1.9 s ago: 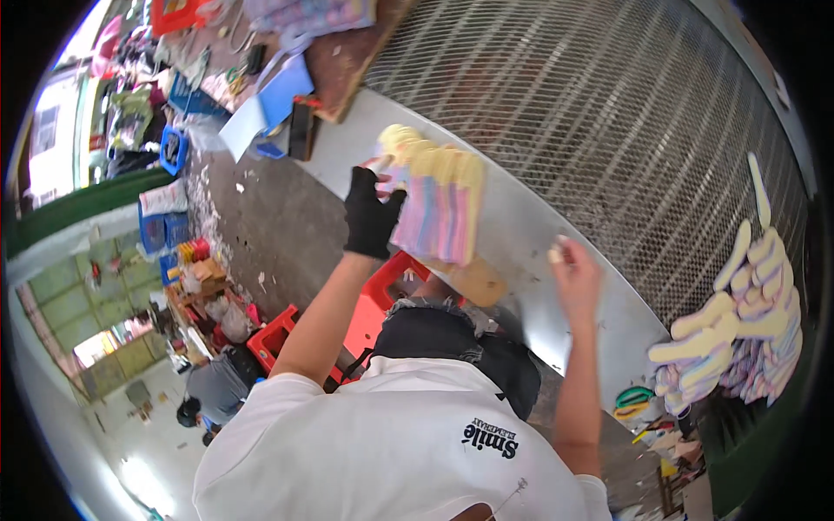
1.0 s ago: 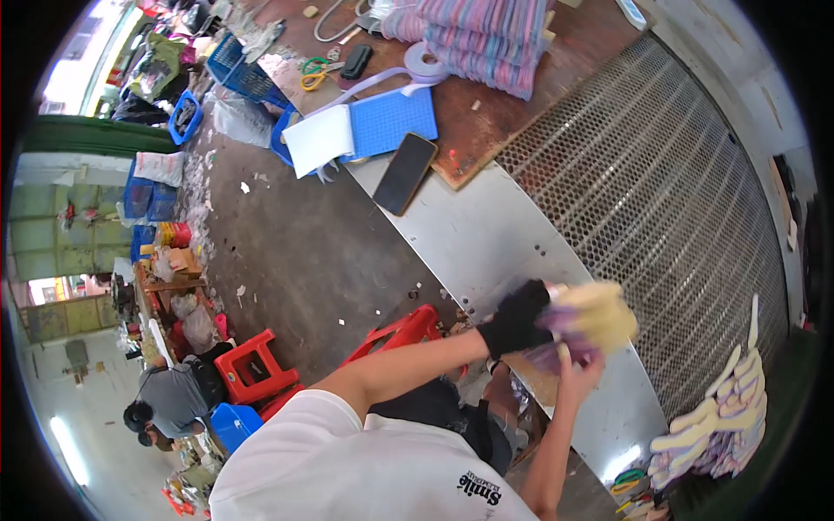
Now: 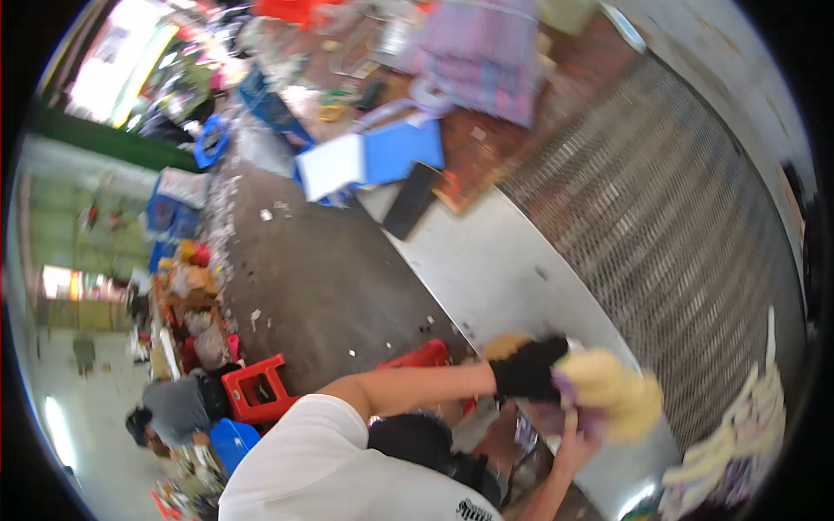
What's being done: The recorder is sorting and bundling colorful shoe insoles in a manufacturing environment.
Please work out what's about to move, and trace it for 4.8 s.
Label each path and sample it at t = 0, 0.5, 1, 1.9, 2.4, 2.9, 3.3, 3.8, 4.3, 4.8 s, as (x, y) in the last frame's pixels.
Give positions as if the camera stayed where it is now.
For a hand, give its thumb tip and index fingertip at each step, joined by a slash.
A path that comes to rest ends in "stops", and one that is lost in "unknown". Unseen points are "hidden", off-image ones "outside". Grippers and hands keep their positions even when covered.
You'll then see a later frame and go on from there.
stack of yellow, pink and purple insoles: (602, 395) (592, 381) (600, 363) (609, 372) stops
left hand: (563, 391)/(576, 357) (583, 378)/(590, 335) (591, 369)/(589, 301) (616, 385)/(637, 320) (615, 385)/(639, 321) (610, 385)/(639, 324) (611, 385)/(641, 327) (612, 385)/(643, 328) (610, 384)/(639, 325) (621, 369)/(647, 330)
right hand: (569, 411)/(578, 404) (580, 395)/(616, 390) (595, 388)/(623, 387) (603, 411)/(617, 402) (594, 409)/(612, 402) (593, 408)/(610, 403) (595, 411)/(609, 403) (592, 409)/(607, 403) (586, 407)/(605, 400) (582, 404)/(605, 397)

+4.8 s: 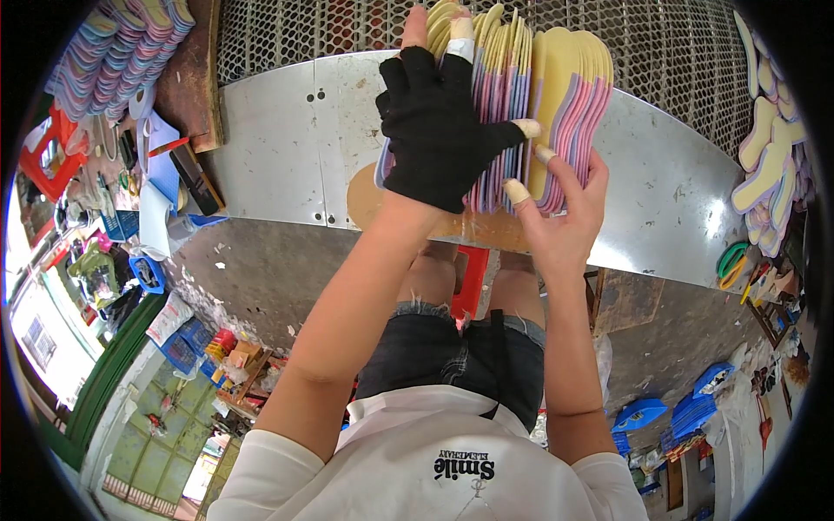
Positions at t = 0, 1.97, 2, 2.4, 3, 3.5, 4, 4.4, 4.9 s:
left hand: (523, 95)/(465, 6) (516, 127)/(452, 18) (511, 127)/(447, 20) (502, 111)/(448, 8) (503, 118)/(443, 26) (508, 131)/(447, 20) (489, 112)/(434, 17) (488, 109)/(432, 17) (495, 118)/(437, 42)
right hand: (520, 185)/(546, 152) (504, 184)/(525, 155) (500, 184)/(523, 154) (515, 185)/(525, 157) (508, 183)/(520, 160) (493, 187)/(514, 161) (497, 189)/(514, 160) (489, 183)/(508, 156) (485, 190)/(506, 162)

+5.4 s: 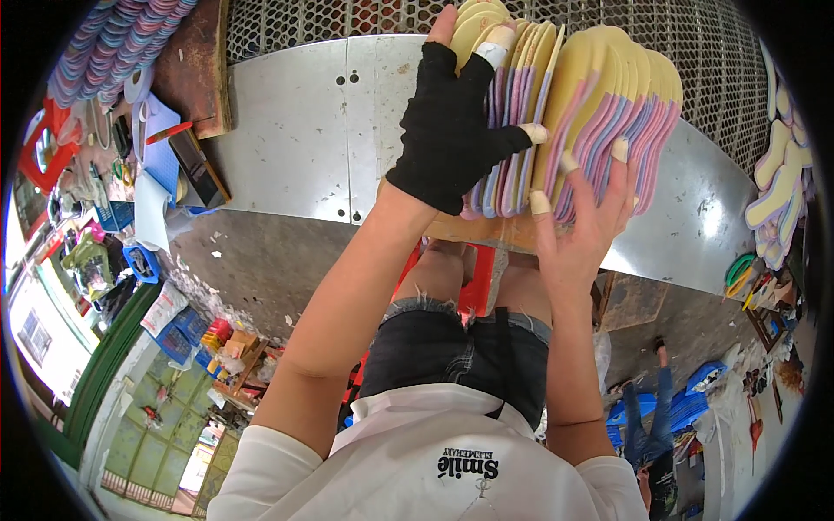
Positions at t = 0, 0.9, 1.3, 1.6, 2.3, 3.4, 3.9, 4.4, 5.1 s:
stack of yellow, pink and purple insoles: (564, 117) (565, 117) (571, 120) (575, 119) (592, 119) (576, 128) (577, 128) (580, 129) (585, 127)
left hand: (538, 112)/(505, 13) (521, 123)/(468, 47) (521, 146)/(489, 81) (529, 153)/(487, 101) (530, 152)/(495, 89) (501, 171)/(469, 115) (496, 169)/(467, 113) (509, 175)/(470, 110) (503, 173)/(472, 103)
right hand: (538, 195)/(560, 166) (548, 200)/(558, 168) (538, 198)/(551, 161) (559, 206)/(559, 170) (561, 200)/(571, 178) (521, 197)/(531, 163) (517, 202)/(531, 172) (504, 204)/(527, 175) (503, 210)/(523, 170)

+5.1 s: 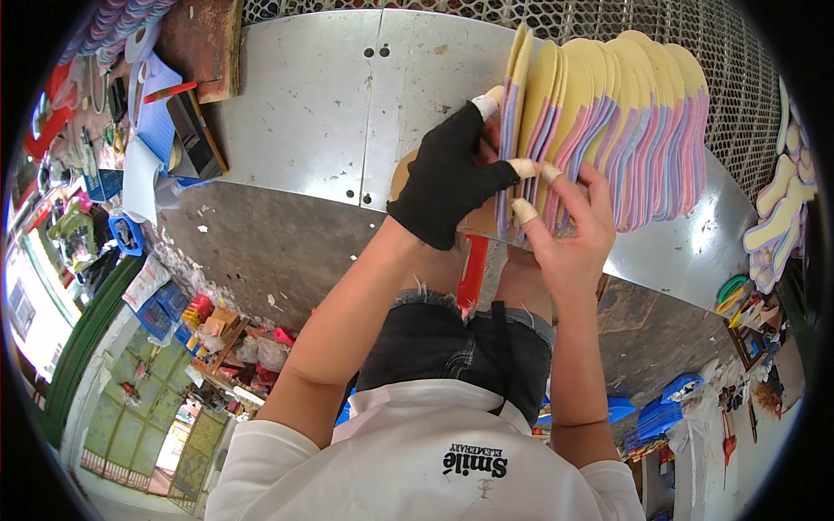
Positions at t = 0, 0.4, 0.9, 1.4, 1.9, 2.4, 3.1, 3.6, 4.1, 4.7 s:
stack of yellow, pink and purple insoles: (602, 133) (601, 134) (603, 132) (606, 132) (610, 133) (628, 135) (607, 119) (624, 133) stops
single pale insole: hidden hidden hidden (518, 123) (526, 104) (523, 98) (453, 128) (467, 135) (450, 130) (441, 133)
left hand: (530, 171)/(503, 95) (525, 168)/(502, 93) (518, 152)/(500, 93) (523, 168)/(505, 98) (519, 163)/(503, 94) (522, 154)/(497, 94) (466, 132)/(451, 90) (480, 125)/(459, 85) (443, 122)/(428, 91) (427, 123)/(411, 99)
right hand: (524, 208)/(550, 170) (530, 209)/(549, 169) (514, 210)/(542, 172) (533, 208)/(549, 166) (516, 203)/(542, 162) (531, 204)/(559, 165) (535, 217)/(537, 189) (717, 317)/(716, 317) (747, 292)/(743, 294) (738, 313)/(735, 319)

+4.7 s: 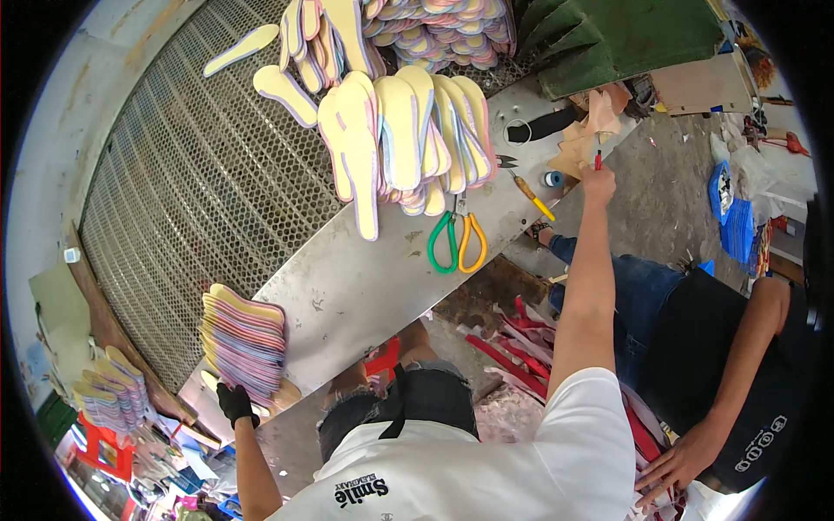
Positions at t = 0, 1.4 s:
red pen: (598, 158) (346, 304)
brown cardboard scrap: (602, 117) (302, 306)
left hand: (236, 389)/(227, 385) (342, 330)/(328, 308)
right hand: (582, 166)/(593, 170) (352, 281)/(346, 282)

